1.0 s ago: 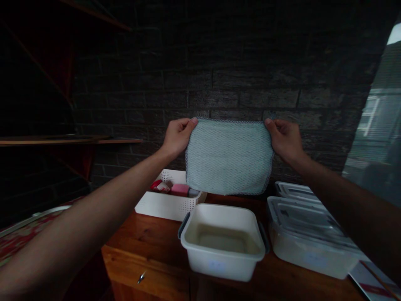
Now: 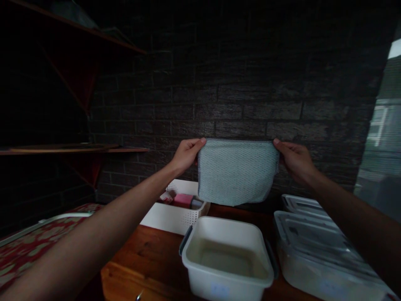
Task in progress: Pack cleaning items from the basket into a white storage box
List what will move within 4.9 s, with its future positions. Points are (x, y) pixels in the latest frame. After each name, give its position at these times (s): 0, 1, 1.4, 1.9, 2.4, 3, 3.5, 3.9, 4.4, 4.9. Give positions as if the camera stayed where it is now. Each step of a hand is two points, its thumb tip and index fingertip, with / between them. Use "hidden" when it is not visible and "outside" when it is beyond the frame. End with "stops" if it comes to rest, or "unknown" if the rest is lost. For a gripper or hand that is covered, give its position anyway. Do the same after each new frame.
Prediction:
teal cleaning cloth with hanging loop: (237, 171) (242, 175) (241, 173) (239, 172) (249, 194) (229, 221) (234, 224) (237, 218) (235, 204) (237, 192)
left hand: (207, 140)/(203, 152) (209, 142)/(207, 153) (208, 141)/(207, 151) (207, 139)/(206, 149) (213, 161)/(209, 166) (232, 174)/(236, 185) (231, 169)/(234, 179) (223, 163)/(225, 170) (210, 157)/(210, 168) (210, 155)/(207, 165)
right hand: (275, 141)/(272, 149) (278, 144)/(277, 150) (280, 142)/(280, 152) (280, 139)/(278, 149) (267, 155)/(267, 161) (240, 183)/(235, 176) (244, 198)/(245, 202) (254, 203)/(254, 211) (277, 183)/(274, 192) (280, 169)/(277, 175)

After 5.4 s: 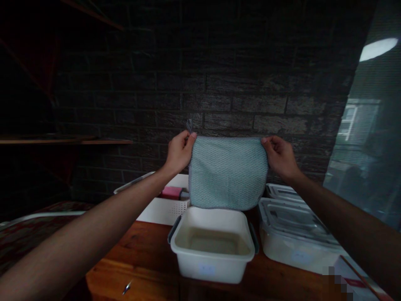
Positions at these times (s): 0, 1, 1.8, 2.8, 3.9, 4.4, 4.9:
teal cleaning cloth with hanging loop: (227, 172) (227, 161) (228, 166) (228, 171) (222, 194) (212, 205) (233, 199)
left hand: (196, 135)/(192, 146) (194, 123)/(189, 135) (196, 125)/(190, 136) (193, 135)/(195, 137) (202, 134)/(207, 140) (218, 147)/(220, 153) (200, 197)/(206, 211)
right hand: (262, 140)/(261, 147) (261, 130)/(260, 136) (261, 131)/(260, 138) (264, 137)/(260, 147) (247, 168)/(246, 175) (218, 186)/(215, 193) (236, 162)/(236, 169)

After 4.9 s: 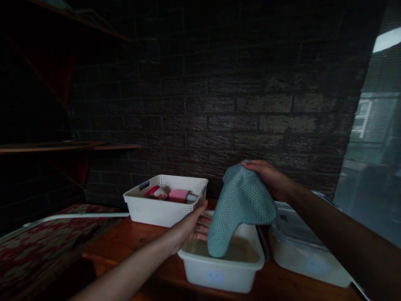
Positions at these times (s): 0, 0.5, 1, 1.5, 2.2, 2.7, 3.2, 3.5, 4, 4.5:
teal cleaning cloth with hanging loop: (239, 203) (242, 203) (236, 196) (240, 217) (233, 209) (213, 214) (229, 217) (234, 220) (237, 220) (240, 222)
left hand: (205, 201)/(212, 215) (207, 198)/(206, 191) (206, 191)/(203, 184) (233, 184)/(229, 182) (223, 182)/(219, 181) (223, 184)/(222, 175) (226, 189)/(224, 185) (232, 190)/(233, 189) (241, 192)/(242, 191) (241, 197)/(241, 200)
right hand: (242, 164)/(242, 172) (256, 170)/(259, 175) (267, 186)/(264, 177) (249, 206)/(242, 193) (230, 185)/(232, 161) (226, 182)/(225, 179) (234, 186)/(235, 182) (241, 187)/(242, 184) (243, 190)/(240, 188) (244, 185)/(242, 188)

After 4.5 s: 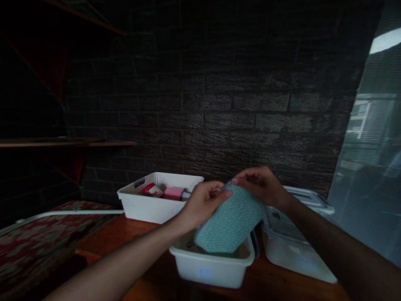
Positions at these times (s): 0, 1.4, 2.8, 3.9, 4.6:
teal cleaning cloth with hanging loop: (230, 219) (236, 210) (234, 203) (233, 207) (219, 220)
left hand: (232, 194)/(232, 198) (212, 207)/(209, 217) (201, 185)/(203, 190) (197, 191)/(197, 198) (203, 193)/(211, 191)
right hand: (235, 182)/(233, 185) (256, 173)/(257, 178) (265, 183)/(267, 190) (263, 185)/(264, 193) (227, 180)/(228, 188)

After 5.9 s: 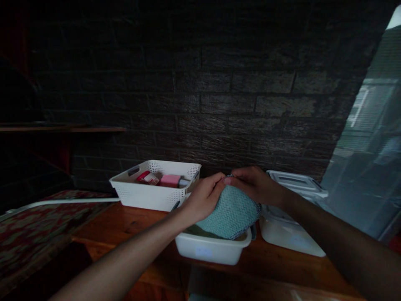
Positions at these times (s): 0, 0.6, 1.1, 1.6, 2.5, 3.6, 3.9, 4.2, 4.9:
teal cleaning cloth with hanging loop: (228, 212) (243, 194) (238, 187) (235, 187) (235, 185) (236, 191) (233, 190) (233, 188) (216, 204)
left hand: (229, 180)/(225, 192) (213, 205)/(212, 205) (198, 178)/(202, 187) (198, 174)/(201, 186) (201, 170)/(203, 180) unknown
right hand: (228, 181)/(239, 191) (253, 155)/(260, 169) (263, 156)/(265, 168) (264, 159)/(274, 172) (266, 162)/(272, 176) (254, 174)/(255, 175) (255, 172)/(257, 174) (258, 172)/(263, 180) (216, 178)/(217, 186)

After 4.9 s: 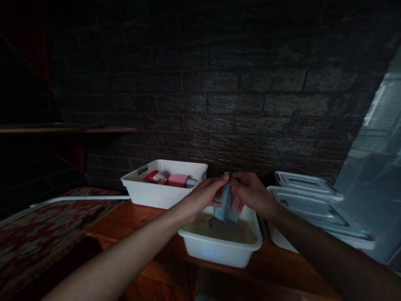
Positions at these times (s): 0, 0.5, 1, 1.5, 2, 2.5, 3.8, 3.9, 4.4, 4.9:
teal cleaning cloth with hanging loop: (226, 206) (212, 206) (218, 197) (225, 173) (231, 170) (235, 174) (219, 193) (215, 191) (226, 173) (230, 177)
left hand: (226, 177)/(229, 189) (222, 175)/(219, 187) (204, 155)/(203, 164) (195, 156)/(197, 159) (195, 153)/(199, 159) (194, 153)/(196, 160) (209, 143)/(209, 152) (202, 137)/(202, 146) (192, 145)/(192, 152) (193, 154)/(195, 161)
right hand: (225, 179)/(226, 187) (226, 196)/(223, 187) (243, 207)/(238, 209) (264, 160)/(258, 166) (273, 154)/(273, 167) (282, 156)/(283, 172) (234, 186)/(234, 199) (239, 193)/(239, 204) (269, 163)/(267, 176) (264, 163)/(264, 174)

